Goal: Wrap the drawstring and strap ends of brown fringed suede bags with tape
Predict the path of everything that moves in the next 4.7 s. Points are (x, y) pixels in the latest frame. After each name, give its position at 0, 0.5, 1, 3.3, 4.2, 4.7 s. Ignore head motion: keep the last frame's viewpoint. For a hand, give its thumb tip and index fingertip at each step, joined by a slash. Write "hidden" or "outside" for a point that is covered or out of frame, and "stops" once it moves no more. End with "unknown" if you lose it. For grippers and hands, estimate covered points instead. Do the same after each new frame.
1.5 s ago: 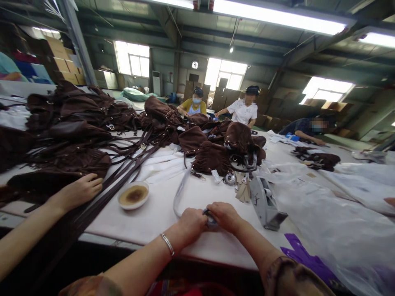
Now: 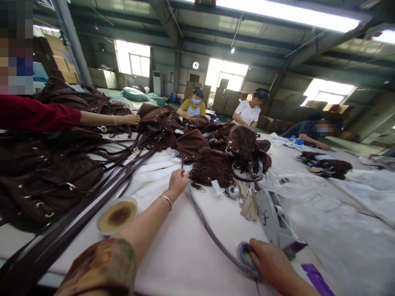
plastic-sleeved bag strap: (225, 249) (224, 257) (228, 253) (228, 259) (232, 262) (220, 240)
left hand: (188, 175)/(188, 175) (195, 184)/(192, 189) (194, 181)/(193, 181) (198, 179)/(196, 180) (223, 261)/(228, 263) (219, 251)/(218, 255)
right hand: (255, 251)/(252, 254) (255, 264)/(253, 268) (255, 266)/(255, 272) (255, 267)/(256, 271) (232, 251)/(232, 250) (224, 238)/(229, 237)

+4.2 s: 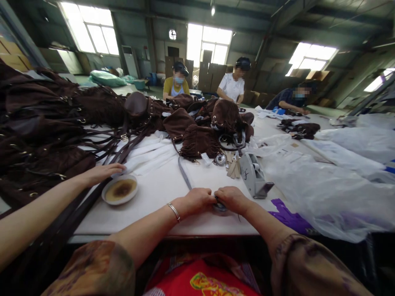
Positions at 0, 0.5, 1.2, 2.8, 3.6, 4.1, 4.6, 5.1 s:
plastic-sleeved bag strap: (218, 206) (209, 194) (197, 187) (198, 196) (199, 191) stops
brown fringed suede bag: (194, 136) (194, 136) (194, 136) (186, 142) stops
left hand: (211, 206)/(215, 207) (208, 201)/(208, 204) (199, 199)/(194, 194) (196, 203)/(194, 200) (197, 199)/(198, 199) stops
right hand: (218, 200)/(219, 200) (212, 192)/(216, 192) (198, 185)/(202, 185) (197, 190)/(199, 190) (228, 172)/(232, 171) (232, 165)/(231, 166) (225, 160)/(228, 161) unknown

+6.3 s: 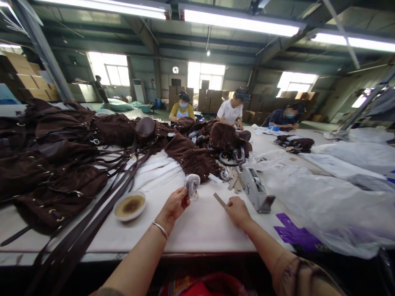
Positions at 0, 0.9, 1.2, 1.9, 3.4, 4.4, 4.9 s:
plastic-sleeved bag strap: (192, 185) (193, 187) (196, 183) (205, 192) (206, 199) (209, 210) (208, 208)
small cardboard strip: (220, 201) (208, 194) (206, 190) (212, 204) (207, 198) (208, 212) (208, 211)
left hand: (188, 188)/(190, 190) (191, 188)/(193, 190) (195, 187)/(194, 189) (205, 196)/(204, 199) (209, 208)/(205, 212) (210, 216)/(210, 217) (211, 216)/(209, 218)
right hand: (229, 206)/(229, 209) (214, 197)/(212, 199) (215, 197)/(211, 197) (210, 195)/(207, 198) (211, 201)/(211, 208) (211, 209)/(212, 213) (212, 212)/(212, 216)

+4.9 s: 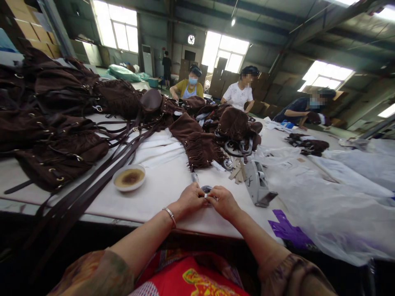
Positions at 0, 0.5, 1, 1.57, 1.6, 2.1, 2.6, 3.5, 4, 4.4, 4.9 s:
piece of clear tape: hidden hidden hidden hidden hidden hidden (272, 187) (274, 202) (273, 204) (245, 203) (211, 193)
left hand: (208, 201)/(207, 202) (206, 201)/(206, 201) (209, 200)/(207, 199) (209, 201)/(207, 200) (210, 201)/(206, 200) (211, 197)/(208, 197) (210, 194)/(209, 194) (211, 194)/(209, 194) (211, 194)/(209, 193) (211, 195)/(208, 195) (210, 197)/(207, 196)
right hand: (210, 197)/(210, 201) (209, 198)/(208, 199) (209, 197)/(209, 199) (214, 208)/(208, 199) (215, 209)/(208, 199) (280, 189)/(276, 186) (273, 186)/(273, 187) (277, 201)/(278, 204) (274, 204)/(275, 207) (248, 203)/(246, 207) (211, 191)/(211, 184)

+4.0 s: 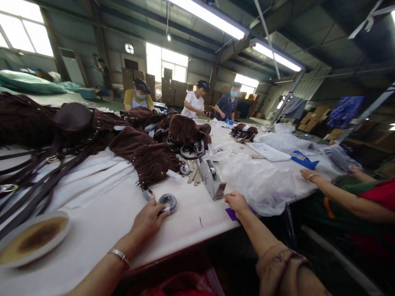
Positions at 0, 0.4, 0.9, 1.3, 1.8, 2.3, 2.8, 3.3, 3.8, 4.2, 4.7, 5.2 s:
plastic-sleeved bag strap: (167, 203) (167, 206) (164, 207) (165, 206) (164, 207) (163, 207) (163, 206) (163, 205) (159, 206) (160, 201) (161, 186) (160, 199)
small cardboard strip: (166, 210) (166, 212) (164, 213) (166, 213) (165, 215) (164, 214) (164, 213) (162, 213) (161, 213) (159, 208) (152, 195) (155, 207)
piece of clear tape: (224, 197) (199, 208) (167, 210) (169, 215) (167, 215) (164, 216) (164, 215) (163, 216) (161, 216) (160, 209) (153, 195) (156, 208)
left hand: (167, 211)/(166, 211) (167, 213)/(165, 214) (166, 216)/(164, 215) (166, 215)/(163, 216) (166, 215)/(163, 216) (164, 216)/(162, 216) (163, 215)/(162, 217) (162, 215)/(163, 217) (160, 214)/(162, 214) (161, 205)/(161, 208) (152, 198)/(155, 197) (162, 213)/(162, 218)
right hand: (224, 196)/(226, 199) (200, 207)/(200, 211) (165, 210)/(166, 200) (172, 214)/(174, 205) (166, 213)/(171, 217) (164, 216)/(168, 218) (164, 214)/(168, 218) unknown

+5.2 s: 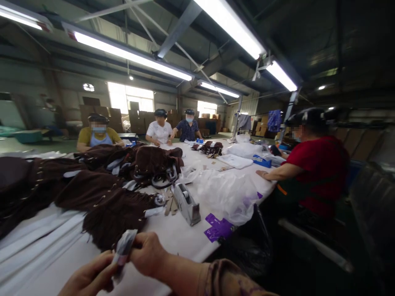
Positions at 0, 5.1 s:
left hand: (126, 263)/(129, 270) (198, 179)/(197, 178)
right hand: (126, 255)/(120, 252) (213, 188)/(209, 191)

